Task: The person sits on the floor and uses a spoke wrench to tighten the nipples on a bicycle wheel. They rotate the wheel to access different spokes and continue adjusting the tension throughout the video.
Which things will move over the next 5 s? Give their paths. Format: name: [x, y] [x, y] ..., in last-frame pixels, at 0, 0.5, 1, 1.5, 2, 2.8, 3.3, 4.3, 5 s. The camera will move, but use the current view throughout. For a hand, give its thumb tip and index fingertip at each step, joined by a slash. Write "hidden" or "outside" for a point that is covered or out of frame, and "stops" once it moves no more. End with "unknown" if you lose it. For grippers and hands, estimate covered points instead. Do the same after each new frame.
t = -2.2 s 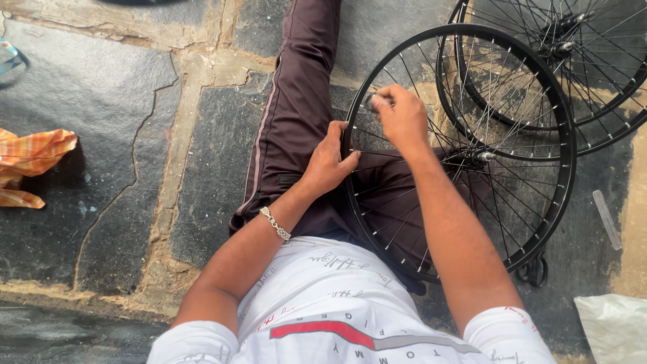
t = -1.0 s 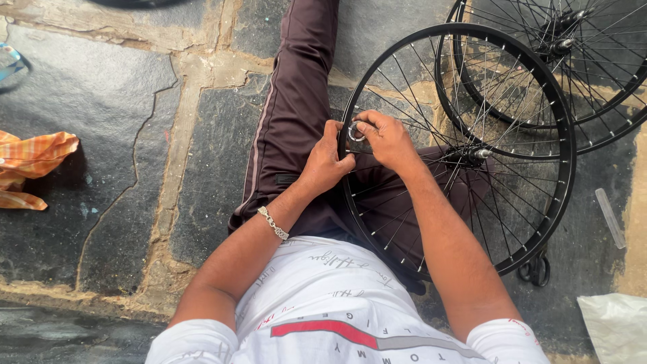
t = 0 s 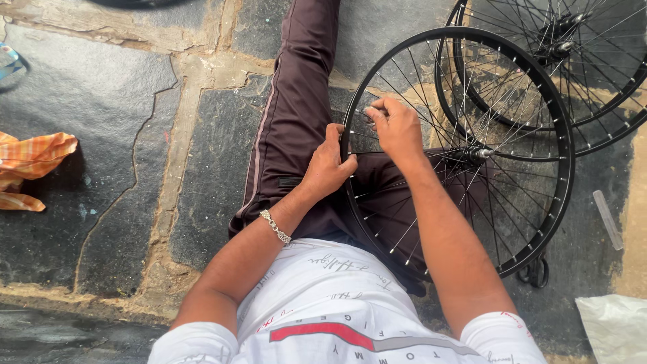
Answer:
black spoked bicycle wheel: [460, 155] [458, 154] [460, 152] [460, 155] [455, 152] [454, 152] [457, 154] [446, 153] [446, 156]
round silver spoke wrench: [372, 113] [357, 130] [359, 132] [368, 112] [358, 131] [355, 130] [359, 131] [378, 102] [351, 135]
left hand: [355, 157]/[344, 133] [352, 158]/[341, 132] [351, 157]/[341, 131] [358, 157]/[344, 125] [353, 157]/[341, 129] [351, 157]/[338, 132] [355, 158]/[344, 125] [343, 146]/[341, 104] [343, 152]/[344, 107]
right hand: [368, 109]/[373, 109] [359, 127]/[362, 123] [355, 142]/[362, 126] [363, 114]/[370, 109] [358, 132]/[360, 125] [358, 134]/[358, 125] [369, 133]/[367, 126] [378, 106]/[385, 101] [356, 128]/[356, 127]

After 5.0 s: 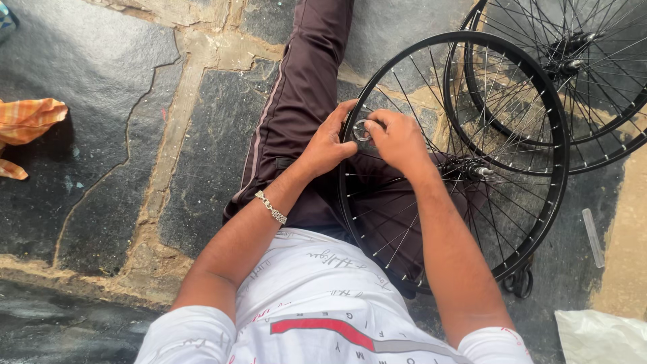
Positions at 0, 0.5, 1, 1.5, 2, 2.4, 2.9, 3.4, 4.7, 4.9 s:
round silver spoke wrench: [363, 130] [364, 136] [360, 135] [361, 132] [361, 132] [361, 134] [366, 122] [378, 117] [365, 132] [366, 132]
left hand: [352, 147]/[358, 102] [353, 147]/[359, 101] [356, 140]/[356, 100] [358, 142]/[356, 101] [360, 139]/[355, 102] [358, 139]/[355, 102] [357, 145]/[355, 102] [362, 147]/[362, 112] [355, 141]/[347, 125] [356, 142]/[347, 127]
right hand: [368, 124]/[369, 124] [366, 126]/[365, 135] [363, 129]/[363, 140] [364, 137]/[358, 128] [365, 135]/[359, 125] [359, 133]/[362, 143] [359, 130]/[369, 115] [381, 106]/[375, 111] [372, 126]/[370, 123] [370, 125]/[366, 123]

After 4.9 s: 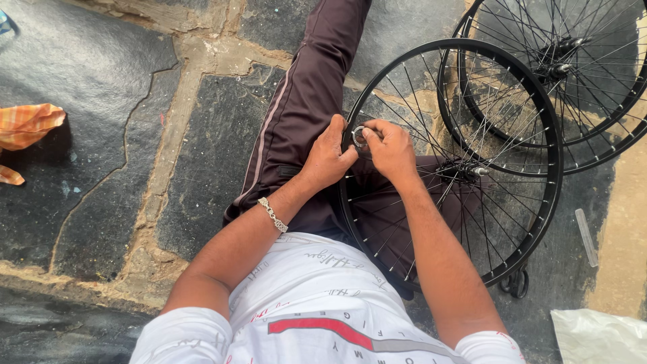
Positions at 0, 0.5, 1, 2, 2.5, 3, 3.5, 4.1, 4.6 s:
round silver spoke wrench: [362, 136] [363, 135] [376, 121] [388, 106] [363, 138] [365, 133] [365, 131] [365, 130] [380, 110]
left hand: [352, 146]/[344, 131] [354, 146]/[345, 130] [365, 155]/[360, 112] [358, 152]/[350, 126] [357, 152]/[348, 129] [357, 152]/[347, 128] [355, 150]/[346, 127] [355, 150]/[346, 128] [359, 156]/[353, 128]
right hand: [366, 130]/[362, 127] [360, 143]/[356, 129] [374, 123]/[384, 121] [388, 110]/[393, 106] [373, 128]/[370, 127] [373, 121]/[368, 126] [373, 120]/[368, 121] [362, 139]/[368, 126] [377, 115]/[382, 111]

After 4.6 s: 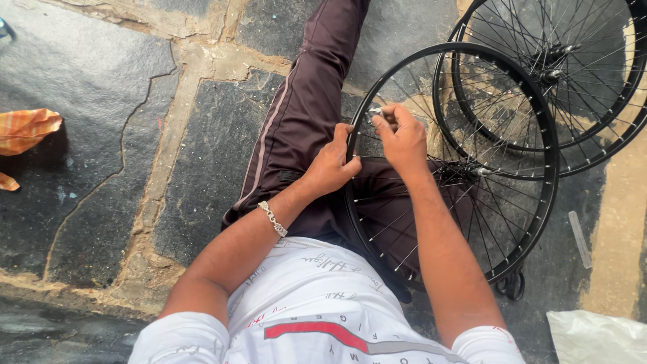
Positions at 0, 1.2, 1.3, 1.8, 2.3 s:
round silver spoke wrench: [378, 113] [365, 133] stops

